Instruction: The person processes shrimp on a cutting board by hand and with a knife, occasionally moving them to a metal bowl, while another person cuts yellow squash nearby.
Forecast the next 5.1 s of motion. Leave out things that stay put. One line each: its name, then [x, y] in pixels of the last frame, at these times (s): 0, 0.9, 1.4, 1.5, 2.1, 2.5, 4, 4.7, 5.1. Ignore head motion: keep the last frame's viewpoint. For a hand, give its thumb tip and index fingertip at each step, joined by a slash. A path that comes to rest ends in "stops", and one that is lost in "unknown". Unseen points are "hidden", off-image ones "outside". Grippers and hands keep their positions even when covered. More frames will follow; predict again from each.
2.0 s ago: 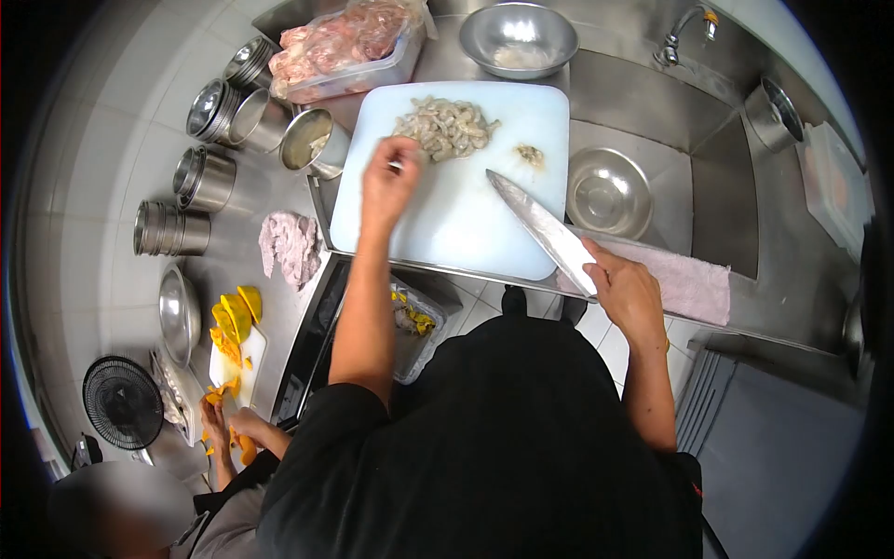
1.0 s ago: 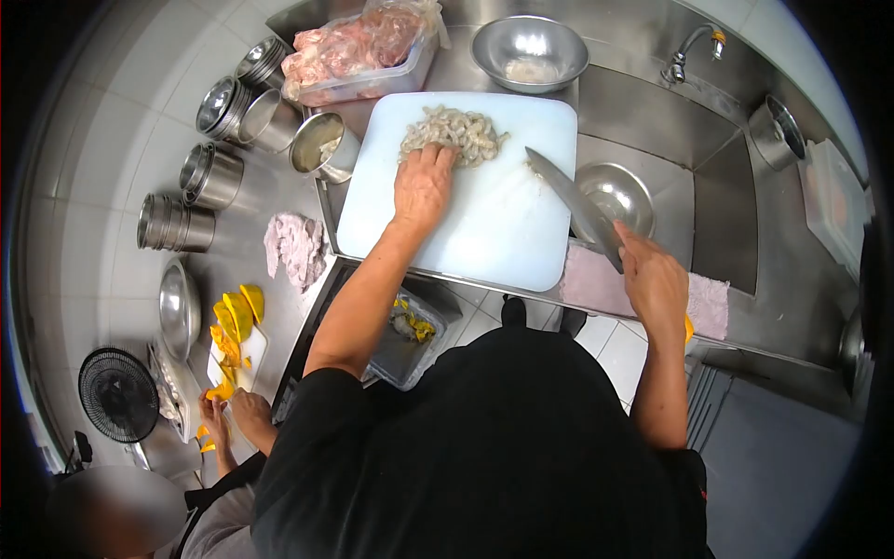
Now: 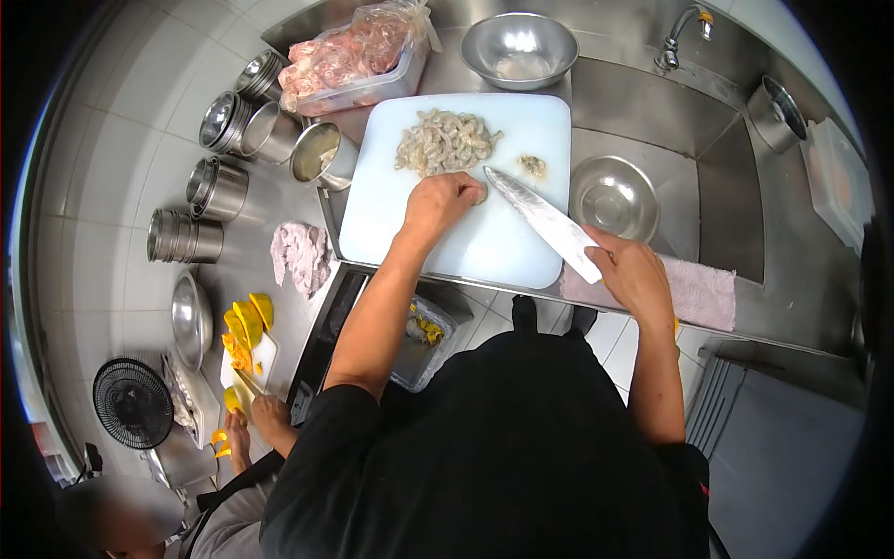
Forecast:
large chef's knife: [550, 225] [550, 258] [548, 283] [554, 280] [550, 247] [551, 238] [530, 244] [529, 242] [513, 248]
raw peeled shrimp: [479, 193] [481, 203] [482, 202] [483, 202] [483, 201] [483, 200] [463, 208] [390, 190] hidden
left hand: [477, 193]/[473, 189] [475, 194]/[472, 198] [472, 192]/[471, 197] [472, 193]/[472, 197] [473, 193]/[471, 196] [476, 192]/[470, 188] [453, 214]/[449, 206] [381, 192]/[380, 186] [307, 154]/[302, 155]
right hand: [593, 251]/[590, 231] [594, 287]/[589, 266] [594, 312]/[588, 292] [601, 310]/[595, 291] [594, 276]/[590, 251] [592, 267]/[587, 241] [577, 269]/[570, 246] [578, 272]/[568, 247] [572, 282]/[556, 255]

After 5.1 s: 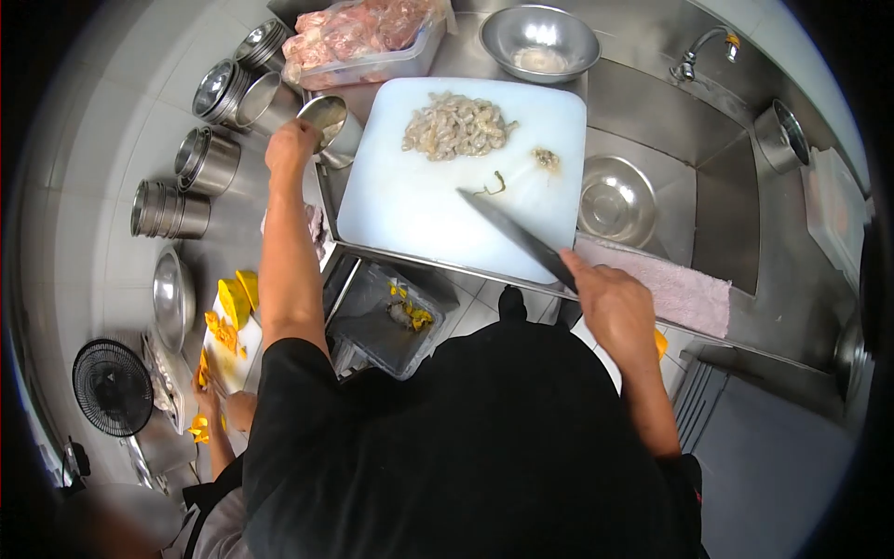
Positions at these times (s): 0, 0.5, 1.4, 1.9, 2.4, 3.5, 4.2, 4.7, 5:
large chef's knife: [528, 242] [583, 203] [576, 232] [564, 214] [567, 246] [578, 232] [569, 235] [568, 228] [569, 212]
raw peeled shrimp: hidden hidden [495, 176] [498, 174] [496, 183] [499, 178] [446, 149] hidden hidden
left hand: [309, 128]/[302, 129] [392, 109]/[387, 92] [487, 174]/[481, 173] [495, 171]/[491, 167] [489, 173]/[485, 173] [488, 173]/[483, 172] [434, 137]/[433, 131] [331, 115]/[324, 115] [486, 134]/[493, 116]
right hand: [584, 281]/[571, 253] [634, 256]/[624, 227] [615, 268]/[613, 247] [601, 241]/[596, 220] [604, 278]/[600, 256] [617, 267]/[613, 243] [606, 269]/[604, 244] [622, 278]/[613, 250] [621, 250]/[606, 224]

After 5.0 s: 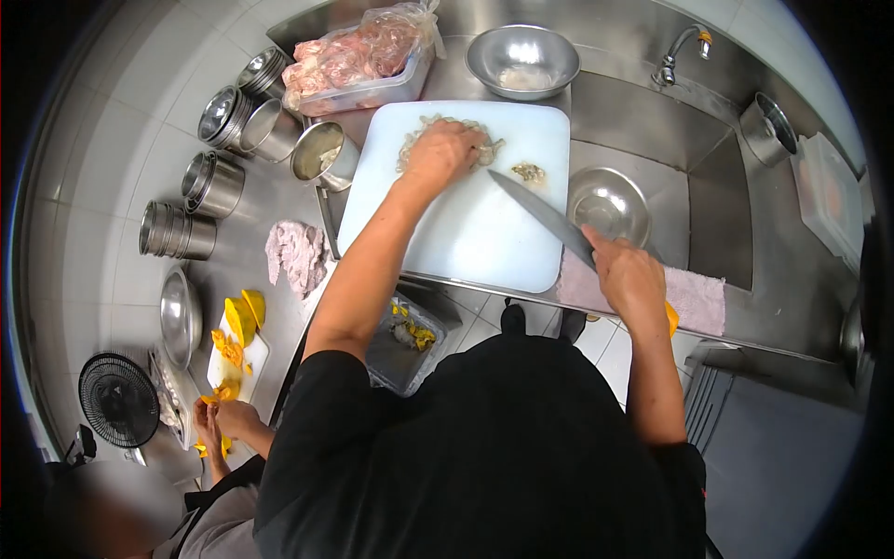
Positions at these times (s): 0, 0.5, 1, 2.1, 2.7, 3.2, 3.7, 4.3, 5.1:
large chef's knife: [553, 221] [567, 243] [568, 249] [544, 240] [539, 245] [538, 274] [570, 240] [522, 267] [570, 223]
raw peeled shrimp: hidden [463, 150] [476, 197] [470, 195] [468, 203] [468, 207] [469, 211] [327, 152] hidden
raw peeled shrimp: hidden hidden hidden hidden hidden [465, 185] [465, 185] [465, 185] [490, 194]
left hand: [473, 152]/[479, 135] [463, 145]/[460, 148] [468, 196]/[460, 191] [470, 196]/[462, 193] [464, 202]/[458, 202] [463, 201]/[458, 205] [463, 208]/[461, 198] [322, 145]/[314, 143] [490, 200]/[483, 192]
right hand: [605, 254]/[590, 230] [614, 284]/[606, 256] [608, 287]/[607, 261] [582, 270]/[578, 248] [578, 271]/[571, 249] [580, 303]/[574, 282] [609, 282]/[606, 254] [581, 287]/[563, 265] [614, 259]/[606, 232]

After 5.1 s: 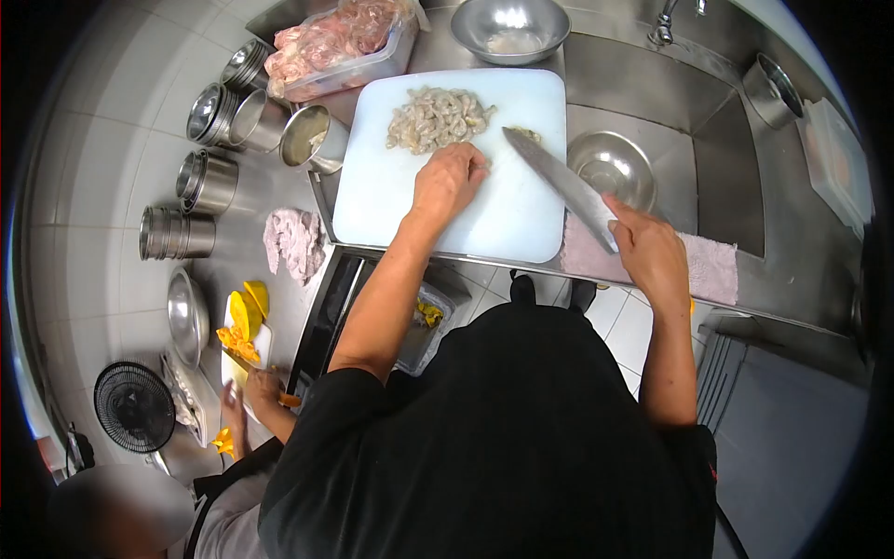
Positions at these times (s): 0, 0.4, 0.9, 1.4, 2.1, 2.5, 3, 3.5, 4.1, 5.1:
large chef's knife: [570, 187] [550, 200] [552, 228] [571, 239] [554, 233] [560, 219] [565, 197] [566, 192] [577, 178] [532, 189]
raw peeled shrimp: [483, 162] [484, 170] [484, 178] [485, 178] [469, 187] [315, 141] hidden hidden hidden hidden
left hand: [484, 169]/[477, 161] [482, 170]/[477, 164] [478, 168]/[473, 171] [478, 170]/[480, 164] [455, 193]/[449, 186] [307, 139]/[302, 139] [309, 145]/[304, 143] [451, 148]/[451, 137] [451, 160]/[446, 156] [460, 165]/[453, 162]
right hand: [619, 224]/[609, 196] [592, 227]/[586, 203] [600, 263]/[591, 238] [621, 280]/[612, 255] [609, 269]/[599, 243] [615, 256]/[606, 231] [626, 234]/[605, 209] [619, 236]/[608, 209] [631, 213]/[615, 184] [578, 214]/[566, 194]

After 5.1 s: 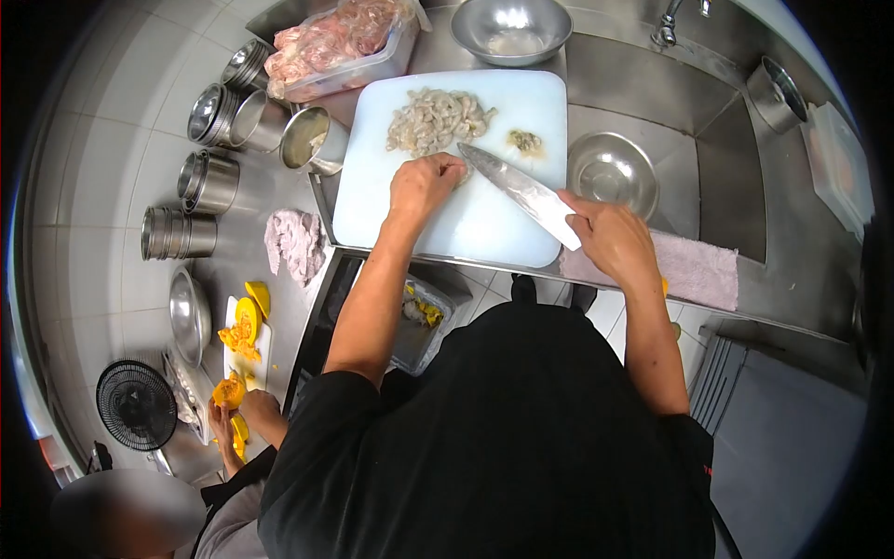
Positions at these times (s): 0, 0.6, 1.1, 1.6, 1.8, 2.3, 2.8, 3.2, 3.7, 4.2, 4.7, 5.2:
large chef's knife: [531, 194] [537, 240] [541, 226] [540, 225] [537, 223] [548, 215] [557, 192] [557, 220] [547, 199] [547, 225] [567, 232] [558, 224]
raw peeled shrimp: hidden hidden hidden hidden hidden hidden hidden [470, 158] [479, 164] [481, 172] stops
left hand: [459, 169]/[453, 166] [457, 170]/[450, 172] [458, 171]/[452, 169] [475, 176]/[470, 169] [447, 163]/[445, 159] [313, 134]/[308, 137] [466, 134]/[464, 121] [468, 152]/[470, 151] [477, 165]/[473, 163] [475, 164]/[470, 164] [474, 166]/[476, 159] [466, 178]/[468, 169]
right hand: [577, 220]/[566, 199] [586, 271]/[577, 248] [590, 257]/[582, 232] [585, 252]/[578, 227] [583, 256]/[576, 231] [602, 259]/[593, 226] [611, 234]/[595, 206] [603, 255]/[596, 226] [589, 228]/[584, 205] [596, 258]/[588, 237] [615, 274]/[608, 247] [611, 263]/[603, 236]

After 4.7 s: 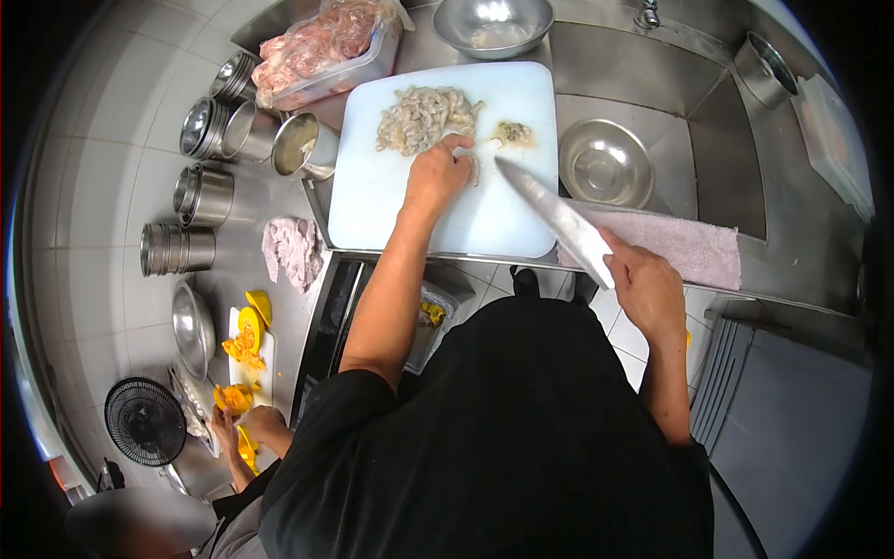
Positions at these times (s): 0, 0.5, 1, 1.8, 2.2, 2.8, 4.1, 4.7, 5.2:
large chef's knife: [562, 219] [551, 211] [563, 213] [549, 207] [558, 181] [527, 185] [538, 207] [544, 206] [536, 192]
raw peeled shrimp: [472, 168] [471, 172] [329, 128] hidden hidden hidden hidden hidden hidden
raw peeled shrimp: hidden hidden hidden [463, 123] [457, 158] [457, 160] [453, 161] [348, 140] hidden
left hand: [464, 160]/[466, 153] [457, 173]/[458, 163] [326, 135]/[318, 128] [464, 135]/[456, 118] [459, 157]/[463, 143] [455, 161]/[449, 158] [453, 167]/[453, 155] [342, 144]/[339, 142] [370, 114]/[364, 111]
right hand: [614, 259]/[604, 232] [609, 248]/[598, 221] [622, 253]/[609, 224] [609, 233]/[593, 207] [609, 214]/[599, 187] [573, 208]/[564, 183] [595, 236]/[582, 211] [597, 235]/[587, 209] [598, 226]/[578, 199]

